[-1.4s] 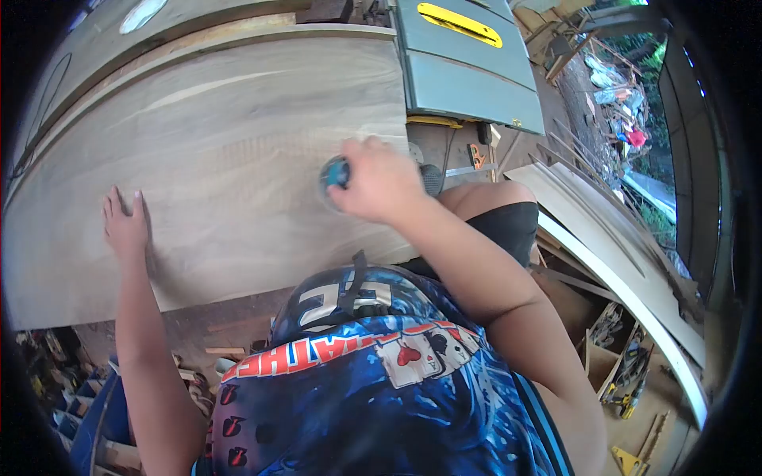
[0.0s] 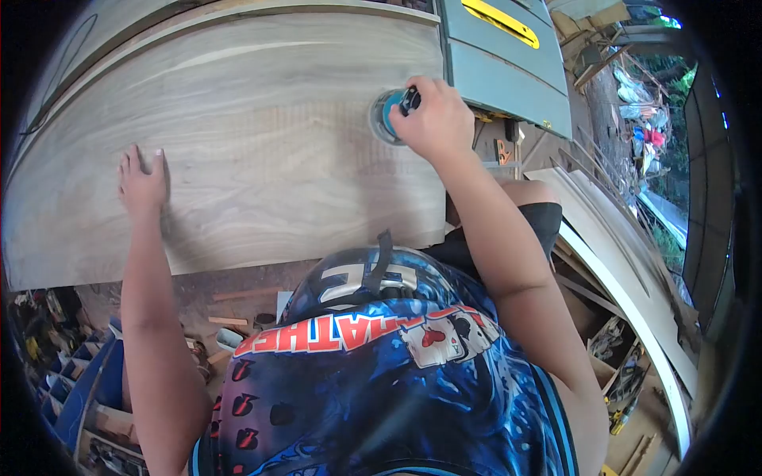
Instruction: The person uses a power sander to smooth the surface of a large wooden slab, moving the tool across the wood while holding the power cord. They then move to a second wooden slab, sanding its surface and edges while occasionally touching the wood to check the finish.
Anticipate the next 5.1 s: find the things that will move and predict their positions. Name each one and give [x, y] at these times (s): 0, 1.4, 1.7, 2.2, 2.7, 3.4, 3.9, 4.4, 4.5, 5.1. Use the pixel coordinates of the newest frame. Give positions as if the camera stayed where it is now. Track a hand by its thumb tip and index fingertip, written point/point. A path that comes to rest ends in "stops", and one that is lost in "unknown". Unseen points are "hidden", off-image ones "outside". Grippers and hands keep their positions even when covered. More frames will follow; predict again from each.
teal and black orbital sander with cord: [396, 114] [390, 121] [388, 121] [389, 125] [393, 133] [405, 135] [406, 133] [409, 134] stops
right hand: [399, 110]/[411, 90] [394, 108]/[404, 90] [392, 111]/[402, 91] [390, 119]/[402, 95] [397, 126]/[410, 104] [409, 130]/[421, 110] [411, 129]/[422, 110] [413, 132]/[425, 113] stops

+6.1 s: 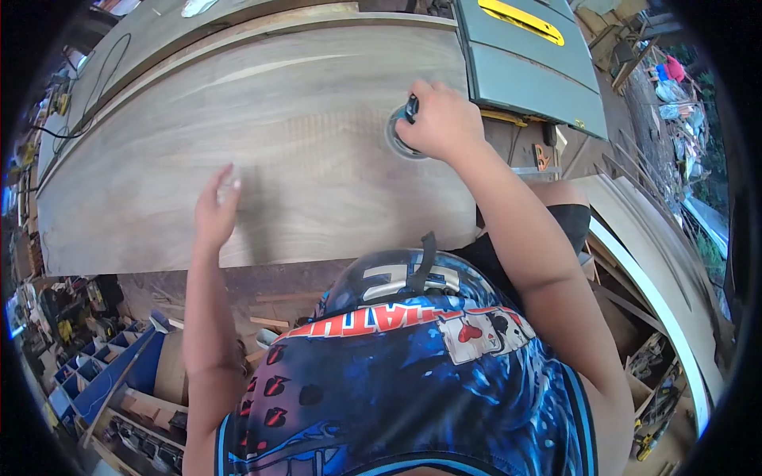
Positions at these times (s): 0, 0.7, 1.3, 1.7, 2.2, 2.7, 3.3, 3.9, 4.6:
teal and black orbital sander with cord: [408, 127] [419, 128] [346, 143] [347, 157] [355, 163] [355, 162] [356, 160] [356, 154] [416, 116]
left hand: [242, 186]/[233, 167] [245, 116]/[210, 108] [360, 174]/[335, 126] [367, 178]/[348, 141] [378, 184]/[359, 137] [380, 182]/[360, 132] [380, 179]/[360, 131] [377, 172]/[363, 131] [426, 147]/[418, 107]
right hand: [409, 120]/[419, 98] [417, 120]/[432, 102] [312, 142]/[337, 103] [417, 199]/[417, 165] [455, 219]/[461, 210] [462, 158]/[467, 155] [435, 126]/[455, 128] [439, 136]/[452, 129] [426, 119]/[431, 91]

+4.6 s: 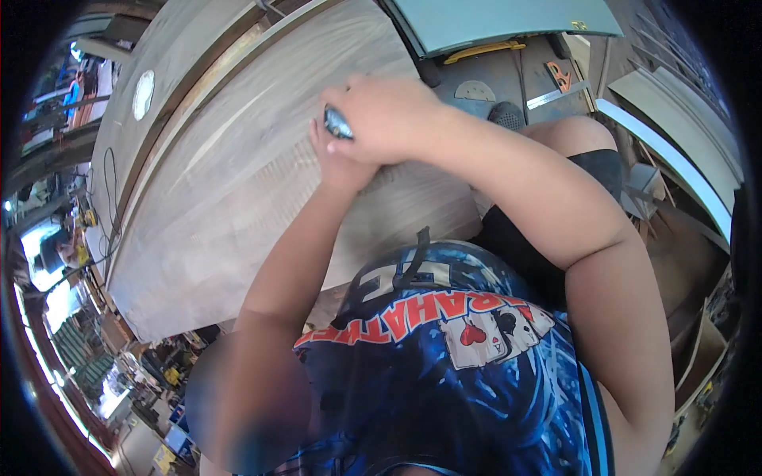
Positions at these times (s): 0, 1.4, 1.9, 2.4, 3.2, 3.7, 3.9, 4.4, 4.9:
teal and black orbital sander with cord: [348, 126] [384, 122] [390, 124] [386, 124] [385, 138] [388, 151] [396, 148] [388, 148] [390, 147]
right hand: [336, 143]/[334, 102] [404, 119]/[380, 89] [406, 119]/[383, 89] [405, 123]/[378, 93] [409, 133]/[381, 109] [414, 143]/[386, 122] [419, 143]/[392, 123] [418, 145]/[385, 122] [417, 144]/[383, 117]

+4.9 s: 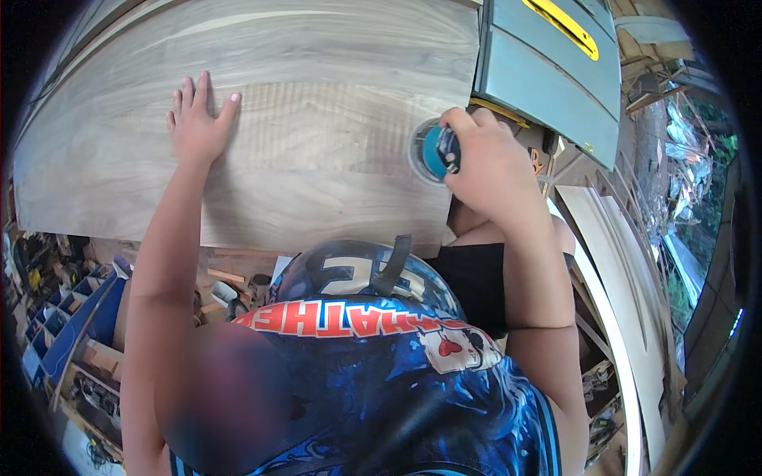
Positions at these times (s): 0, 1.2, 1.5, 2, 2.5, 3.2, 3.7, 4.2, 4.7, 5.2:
teal and black orbital sander with cord: [438, 151] [445, 170] [439, 164] [425, 141] [393, 133] [399, 129] [553, 78] [522, 96] [450, 108] [448, 137]
white perforated sanding disc: hidden hidden [443, 200] [458, 173] [472, 146] stops
right hand: [463, 166]/[453, 125] [470, 173]/[457, 146] [466, 169]/[452, 141] [450, 152]/[437, 117] [380, 150]/[366, 130] [397, 151]/[385, 112] [579, 101]/[596, 83] [578, 123]/[556, 78] [500, 111]/[493, 70] [469, 142]/[487, 89]

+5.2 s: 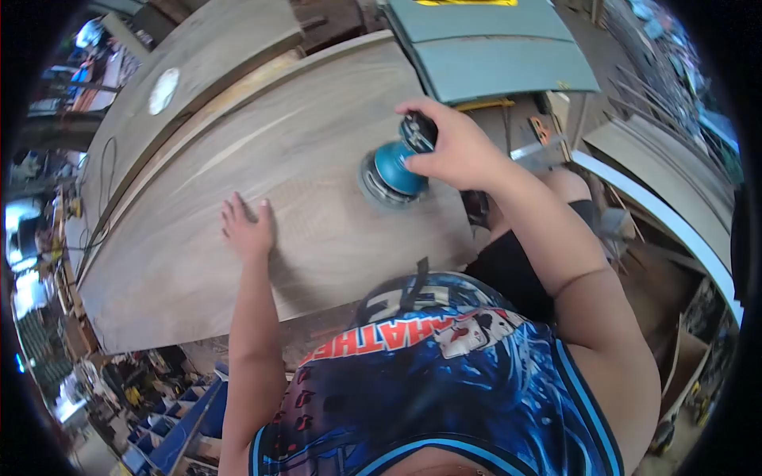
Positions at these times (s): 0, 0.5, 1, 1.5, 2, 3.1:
teal and black orbital sander with cord: [401, 162] [478, 137] [455, 148] [453, 152] [455, 146] [364, 199]
white perforated sanding disc: [455, 152] [455, 152] [452, 149] [450, 146] [448, 144] [351, 211]
right hand: [416, 156]/[408, 110] [485, 136]/[496, 108] [454, 157]/[469, 136] [453, 153]/[466, 135] [458, 153]/[474, 132] [377, 203]/[359, 165]

